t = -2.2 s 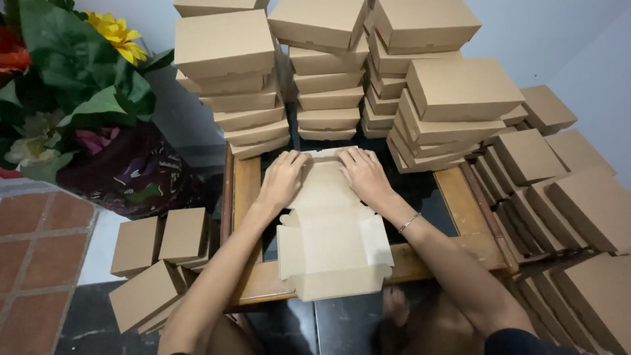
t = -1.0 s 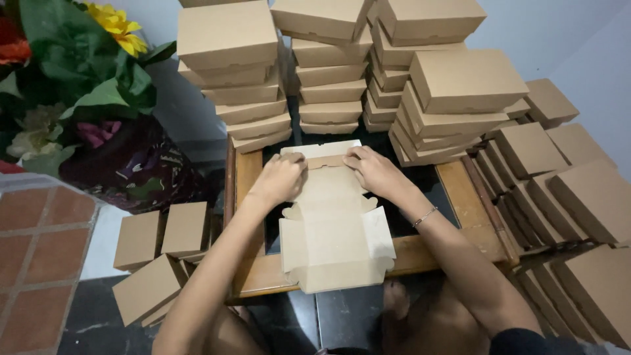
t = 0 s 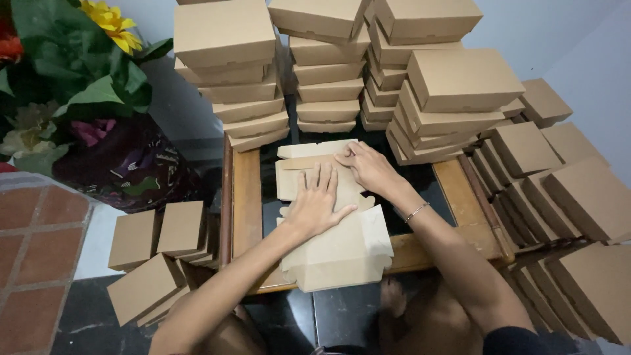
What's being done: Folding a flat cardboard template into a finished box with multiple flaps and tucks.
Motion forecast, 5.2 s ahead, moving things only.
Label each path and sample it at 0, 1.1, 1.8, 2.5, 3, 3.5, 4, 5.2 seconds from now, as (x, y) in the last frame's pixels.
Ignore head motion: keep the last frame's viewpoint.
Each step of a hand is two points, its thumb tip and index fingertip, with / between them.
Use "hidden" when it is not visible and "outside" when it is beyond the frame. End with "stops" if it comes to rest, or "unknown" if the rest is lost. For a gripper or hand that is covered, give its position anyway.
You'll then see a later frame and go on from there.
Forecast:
flat cardboard box template: (330, 215) (330, 214) (329, 214) (329, 213) (330, 209) (329, 209) (329, 209) (326, 191)
left hand: (357, 208)/(335, 171) (354, 212)/(334, 186) (354, 208)/(336, 169) (353, 208)/(336, 172) (368, 227)/(349, 191) (367, 228)/(349, 191) (365, 228)/(354, 199) (352, 206)/(343, 177)
right hand: (353, 165)/(338, 164) (315, 167)/(302, 172) (343, 166)/(327, 162) (356, 164)/(351, 162) (341, 163)/(344, 153) (341, 150)/(338, 150) (340, 145)/(336, 146) (345, 138)/(334, 131)

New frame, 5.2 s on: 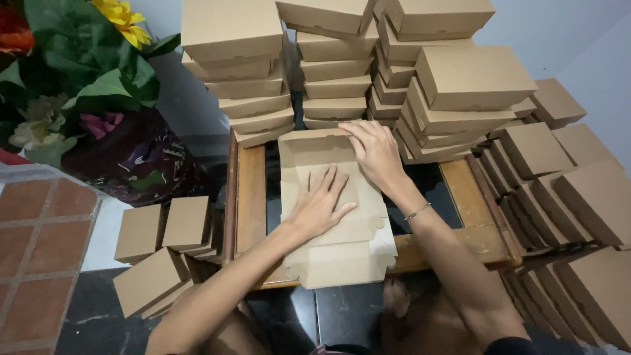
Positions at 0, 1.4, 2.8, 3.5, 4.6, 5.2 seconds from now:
left hand: (356, 204)/(347, 176) (363, 225)/(348, 215) (318, 176)/(320, 161) (315, 167)/(318, 161) (355, 219)/(359, 183) (354, 220)/(358, 185)
right hand: (351, 136)/(340, 129) (336, 186)/(341, 175) (348, 168)/(349, 160) (350, 163)/(349, 158) (350, 163)/(354, 158) (334, 163)/(352, 156)

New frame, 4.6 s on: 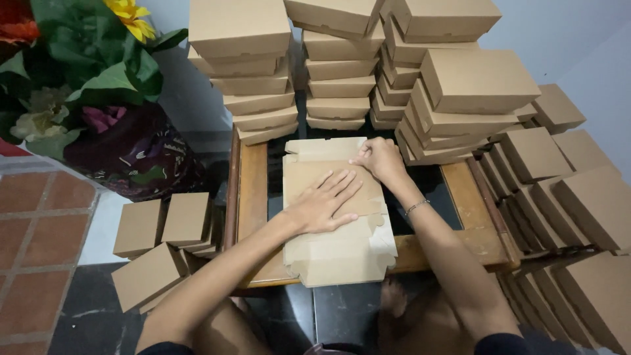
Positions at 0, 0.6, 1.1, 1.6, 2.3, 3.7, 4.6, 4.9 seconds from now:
left hand: (357, 219)/(361, 183) (356, 220)/(361, 185) (355, 219)/(355, 195) (355, 217)/(349, 200) (360, 217)/(350, 192) (336, 231)/(328, 173) (320, 180)/(310, 141) (313, 164)/(292, 131)
right hand: (352, 163)/(356, 158) (336, 163)/(354, 156) (310, 162)/(321, 152) (299, 167)/(314, 155) (299, 167)/(319, 155) (358, 170)/(371, 171) (390, 142)/(369, 153) (383, 147)/(385, 143)

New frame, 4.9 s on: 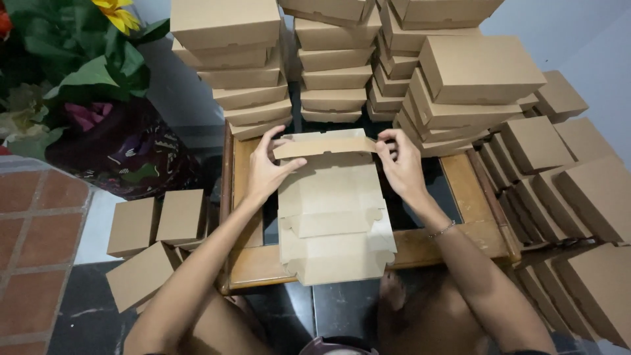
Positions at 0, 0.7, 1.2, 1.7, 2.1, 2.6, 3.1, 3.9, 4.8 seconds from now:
left hand: (307, 160)/(285, 127) (291, 141)/(294, 141) (304, 144)/(307, 142) (299, 148)/(306, 146) (299, 145)/(307, 145) (302, 147)/(307, 150) (302, 160)/(309, 149) (288, 151)/(312, 163) (323, 186)/(326, 181)
right hand: (380, 142)/(381, 137) (339, 184)/(340, 176) (321, 200)/(332, 171) (314, 193)/(325, 169) (319, 198)/(300, 178) (320, 191)/(314, 181) (313, 191)/(328, 181) (298, 214)/(311, 187) (306, 288)/(281, 249)

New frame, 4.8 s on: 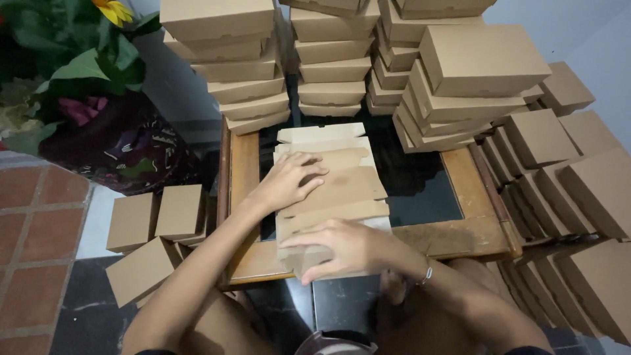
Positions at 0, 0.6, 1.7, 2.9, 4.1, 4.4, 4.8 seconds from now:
left hand: (322, 182)/(325, 176) (322, 185)/(326, 170) (297, 146)/(304, 145) (359, 217)/(358, 175) (354, 218)/(356, 195) (359, 215)/(352, 192) (360, 218)/(359, 189)
right hand: (303, 286)/(278, 246) (345, 160)/(343, 144) (346, 146)/(345, 143) (343, 154)/(350, 152) (288, 157)/(302, 142) (288, 160)/(309, 141) (305, 156)/(323, 139)

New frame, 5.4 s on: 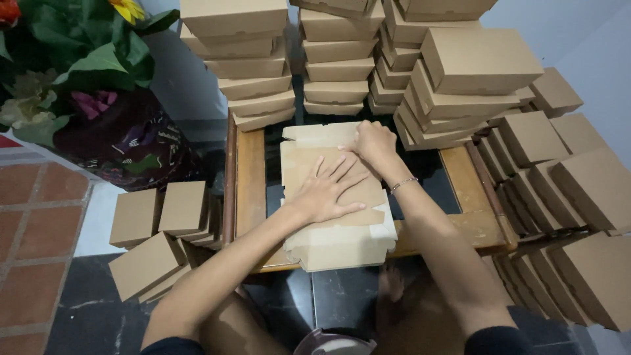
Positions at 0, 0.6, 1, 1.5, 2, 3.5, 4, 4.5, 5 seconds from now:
flat cardboard box template: (331, 184) (334, 183) (334, 182) (334, 180) (330, 165) (285, 108) (327, 152) (321, 215) (331, 197)
left hand: (366, 208)/(366, 177) (283, 170)/(312, 154) (294, 160)/(310, 150) (294, 154)/(309, 147) (284, 149)/(300, 133) (254, 134)/(259, 121) (198, 141)/(265, 120) (311, 163)/(312, 150) (307, 152)/(302, 134)
right hand: (344, 149)/(359, 135) (354, 147)/(362, 147) (367, 154)/(357, 147) (365, 152)/(362, 149) (366, 133)/(362, 136) (358, 159)/(354, 154) (372, 131)/(367, 122) (357, 149)/(352, 136) (361, 143)/(365, 122)

